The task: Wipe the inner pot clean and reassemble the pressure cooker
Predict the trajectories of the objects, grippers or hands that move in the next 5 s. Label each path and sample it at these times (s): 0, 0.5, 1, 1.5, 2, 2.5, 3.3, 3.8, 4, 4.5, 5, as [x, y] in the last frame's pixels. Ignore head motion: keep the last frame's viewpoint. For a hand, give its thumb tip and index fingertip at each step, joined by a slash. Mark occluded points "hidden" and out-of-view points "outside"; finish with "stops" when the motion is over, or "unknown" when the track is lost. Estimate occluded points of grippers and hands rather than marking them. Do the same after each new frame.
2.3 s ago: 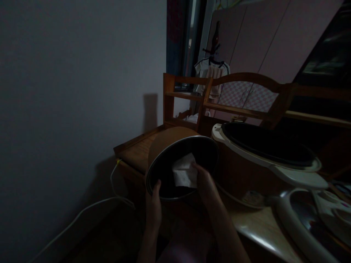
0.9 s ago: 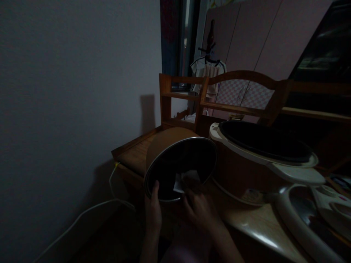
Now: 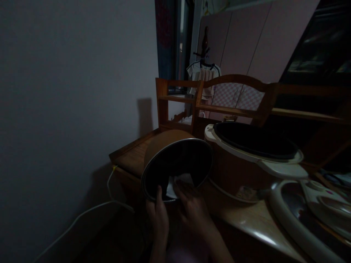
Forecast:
brown inner pot with black lining: [177, 166] [160, 170] [169, 169] [172, 167] stops
white paper wipe: [179, 186] [157, 195] [160, 192] [162, 190] [176, 186] [180, 183] [181, 183] [171, 191] [171, 192] [175, 190] [180, 182]
left hand: [159, 185]/[156, 181] [140, 188]/[132, 180] [151, 185]/[137, 174] [156, 184]/[141, 170] [157, 184]/[141, 169] [158, 182]/[141, 172] [159, 182]/[143, 171] [157, 183]/[146, 174] stops
right hand: [183, 208]/[173, 185] [161, 219]/[149, 196] [162, 216]/[154, 193] [162, 214]/[155, 191] [174, 203]/[173, 182] [180, 195]/[176, 182] [183, 196]/[179, 177] [171, 212]/[166, 188] [171, 212]/[166, 188] [175, 208]/[170, 185] [177, 201]/[177, 177]

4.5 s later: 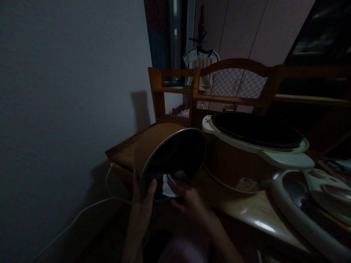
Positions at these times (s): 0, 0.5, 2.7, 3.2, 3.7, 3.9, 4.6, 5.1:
white paper wipe: [173, 184] [179, 176] [165, 188] [167, 185] [167, 183] [168, 186] [166, 182] [171, 185]
left hand: [154, 177]/[141, 168] [153, 177]/[142, 169] [149, 179]/[147, 172] [150, 179]/[144, 169] unknown
right hand: [174, 202]/[168, 180] [176, 195]/[175, 171] [175, 209]/[161, 184] [170, 211]/[162, 180] [170, 212]/[162, 179] [173, 215]/[164, 181] [166, 205]/[164, 178] [174, 198]/[170, 178]

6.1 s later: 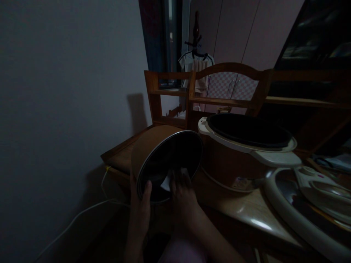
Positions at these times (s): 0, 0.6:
right hand: [170, 197]/[172, 175] [171, 211]/[169, 178]

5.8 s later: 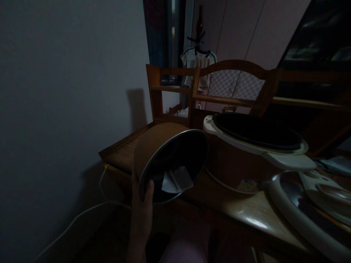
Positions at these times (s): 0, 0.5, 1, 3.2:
white paper wipe: [177, 180] [178, 180] [177, 181] [165, 189]

